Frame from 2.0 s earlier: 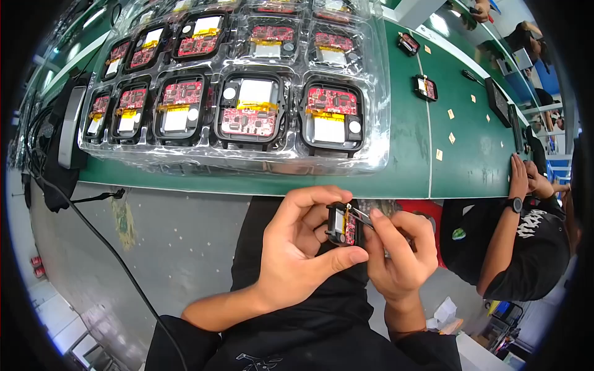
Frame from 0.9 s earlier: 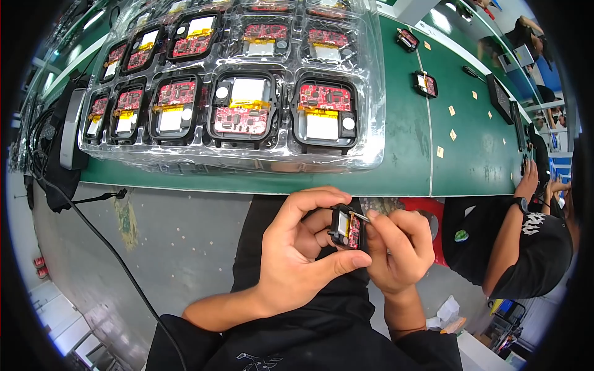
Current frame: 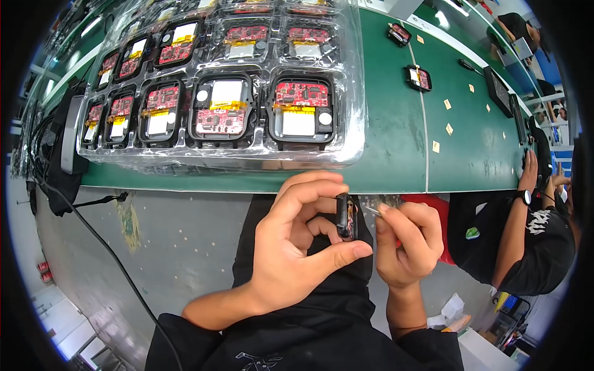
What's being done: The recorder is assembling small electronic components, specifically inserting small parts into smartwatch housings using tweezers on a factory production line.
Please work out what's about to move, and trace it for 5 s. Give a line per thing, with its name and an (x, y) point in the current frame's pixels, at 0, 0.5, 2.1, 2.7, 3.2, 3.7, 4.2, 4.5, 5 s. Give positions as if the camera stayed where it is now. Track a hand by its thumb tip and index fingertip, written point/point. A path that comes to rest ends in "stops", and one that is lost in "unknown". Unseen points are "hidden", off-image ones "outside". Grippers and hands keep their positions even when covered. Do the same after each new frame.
metal tweezers: (373, 211) (360, 211) (396, 237) (396, 248) (388, 239) (384, 243) (381, 248) (381, 248) (377, 251)
black smartwatch housing with red circuit board: (346, 217) (345, 221) (354, 234) (351, 234) (348, 237) (345, 243) (341, 248) (343, 248) (344, 252)
left hand: (366, 260)/(341, 188) (364, 265)/(342, 190) (362, 267)/(353, 208) unknown
right hand: (377, 216)/(384, 205) (362, 217)/(369, 207) (359, 230)/(364, 208) (357, 235)/(363, 222) (353, 235)/(358, 220) (349, 246)/(357, 229) (344, 250)/(353, 235) (349, 251)/(356, 236) (352, 249)/(356, 238)

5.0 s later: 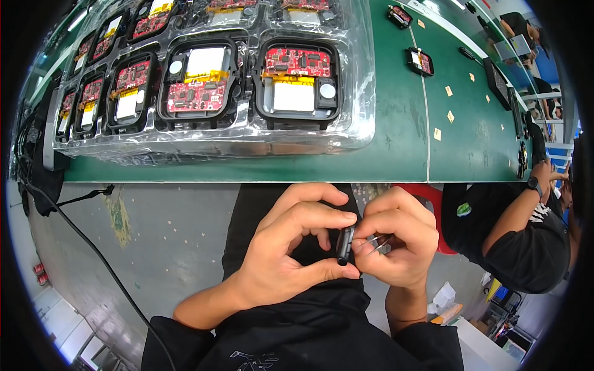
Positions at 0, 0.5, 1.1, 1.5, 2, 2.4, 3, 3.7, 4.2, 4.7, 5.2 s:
metal tweezers: (380, 243) (385, 257) (377, 252) (380, 248) (384, 244) (379, 249) (375, 249) (388, 242) (353, 223) (341, 222) (340, 225)
black smartwatch housing with red circuit board: (345, 245) (351, 251) (350, 249) (347, 249) (345, 247) (346, 248) (349, 249) (337, 246) (314, 235) stops
left hand: (352, 273)/(349, 216) (353, 286)/(353, 227) (354, 286)/(354, 223) (351, 285)/(352, 225) (348, 285)/(351, 224) (350, 283)/(351, 224) (350, 280)/(352, 224) (343, 291)/(337, 219) (334, 284)/(304, 205) (338, 279)/(306, 206) (335, 279)/(304, 211)
right hand: (352, 241)/(358, 229) (351, 250)/(364, 239) (354, 245)/(366, 235) (354, 244)/(363, 231) (363, 243)/(362, 230) (356, 246)/(360, 233) (353, 244)/(359, 235) (359, 241)/(369, 231) (353, 224)/(363, 211) (351, 223)/(356, 219) (344, 227)/(351, 218)

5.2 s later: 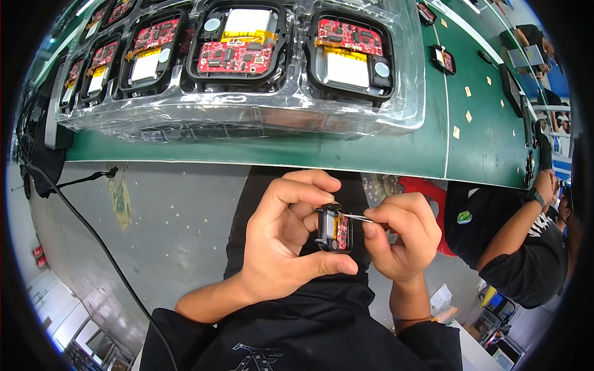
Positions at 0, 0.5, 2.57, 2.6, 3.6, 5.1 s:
metal tweezers: (358, 217) (353, 215) hidden hidden (439, 220) (369, 192)
black smartwatch housing with red circuit board: (334, 229) (332, 228) outside outside outside outside
black smartwatch housing with red circuit board: (443, 59) (443, 59) (443, 78) (445, 78) (390, 210) (353, 208)
left hand: (351, 273)/(326, 200) (348, 269)/(325, 200) outside outside (376, 228)/(383, 216) (344, 243)/(332, 160)
right hand: (361, 219)/(371, 210) (361, 218)/(369, 209) (431, 87)/(443, 73) (432, 87)/(443, 73) (362, 262)/(398, 226) (370, 202)/(384, 188)

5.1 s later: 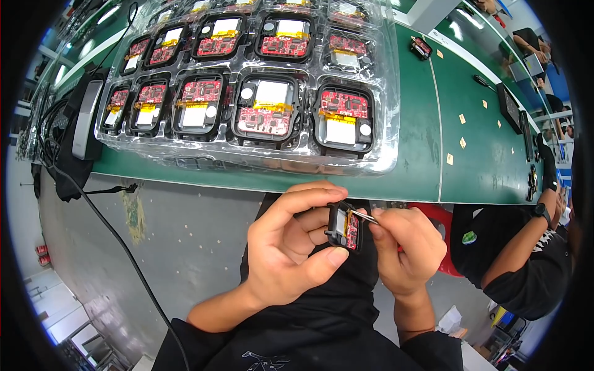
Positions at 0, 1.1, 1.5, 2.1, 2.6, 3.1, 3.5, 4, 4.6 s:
metal tweezers: (366, 216) (368, 216) (364, 215) (444, 176) (415, 80) (419, 112) (408, 163) (365, 273) (382, 256)
black smartwatch housing with red circuit board: (344, 227) (347, 223) (347, 221) (339, 281) (369, 38) (353, 66) (339, 64) (347, 64) (349, 55)
black smartwatch housing with red circuit board: (420, 47) (420, 47) (420, 47) (420, 47) (418, 47) (423, 104) (420, 140) (347, 227) (365, 205)
left hand: (341, 256)/(332, 190) (349, 249)/(336, 189) (349, 247)/(338, 190) (333, 324)/(323, 222) (377, 20)/(393, 5) (355, 44)/(358, 25) (345, 51)/(349, 31) (351, 46)/(354, 31) (343, 37)/(353, 25)
right hand: (367, 225)/(377, 212) (371, 224)/(380, 212) (368, 223)/(375, 213) (435, 179)/(439, 174) (415, 85)/(426, 58) (416, 115)/(428, 104) (410, 156)/(432, 140) (310, 243)/(349, 208) (326, 228)/(381, 180)

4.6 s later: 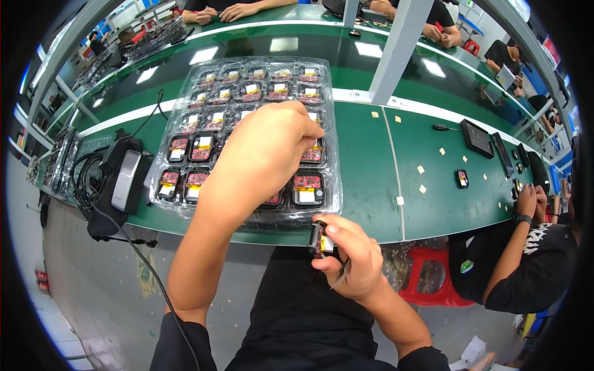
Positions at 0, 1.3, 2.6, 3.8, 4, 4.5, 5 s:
metal tweezers: (342, 274) (383, 287) (374, 259) (372, 253) (369, 252) (345, 264) (345, 266)
black smartwatch housing with red circuit board: (321, 240) (337, 260) (331, 257) (332, 271) (331, 272) (326, 265) (328, 269)
left hand: (308, 139)/(314, 128) (332, 285)/(328, 233) (321, 271)/(321, 246) (316, 271)/(324, 264) (321, 279)/(330, 264) (328, 283)/(325, 244) (332, 289)/(328, 247)
right hand: (305, 260)/(331, 226) (329, 282)/(348, 244) (344, 257)/(340, 241) (346, 269)/(339, 253) (345, 272)/(337, 244) (353, 272)/(354, 259) (352, 273)/(353, 263)

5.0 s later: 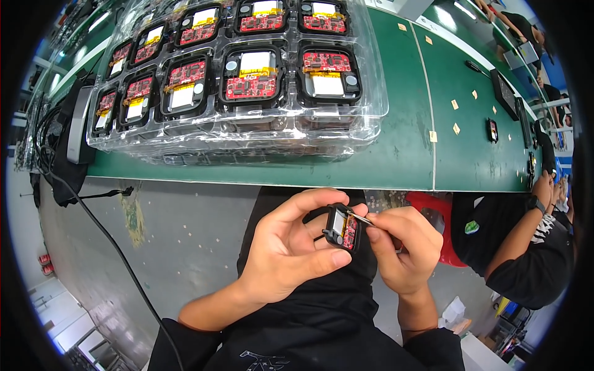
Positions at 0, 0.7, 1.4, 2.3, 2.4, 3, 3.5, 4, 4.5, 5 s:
metal tweezers: (361, 219) (364, 219) hidden hidden hidden hidden (460, 271) (418, 234) (377, 217) (371, 221)
black smartwatch housing with red circuit board: (343, 228) (354, 230) (279, 60) outside outside outside outside outside hidden hidden
black smartwatch housing with red circuit board: (493, 131) (493, 131) (486, 131) (484, 131) (485, 132) (440, 148) (433, 244) (365, 233) (363, 226) (358, 225)
left hand: (346, 259)/(340, 191) (358, 267)/(345, 197) (227, 35)/outside outside outside outside (414, 272)/(399, 187) (340, 239)/(360, 194) (356, 261)/(345, 192) (358, 257)/(340, 191)
right hand: (368, 229)/(374, 217) (371, 228)/(378, 218) (484, 132)/(488, 134) (483, 132)/(486, 134) (482, 132)/(485, 134) (432, 162)/(444, 146) (405, 269)/(433, 238) (381, 245)/(397, 205) (386, 228)/(392, 220) (383, 227)/(387, 218)

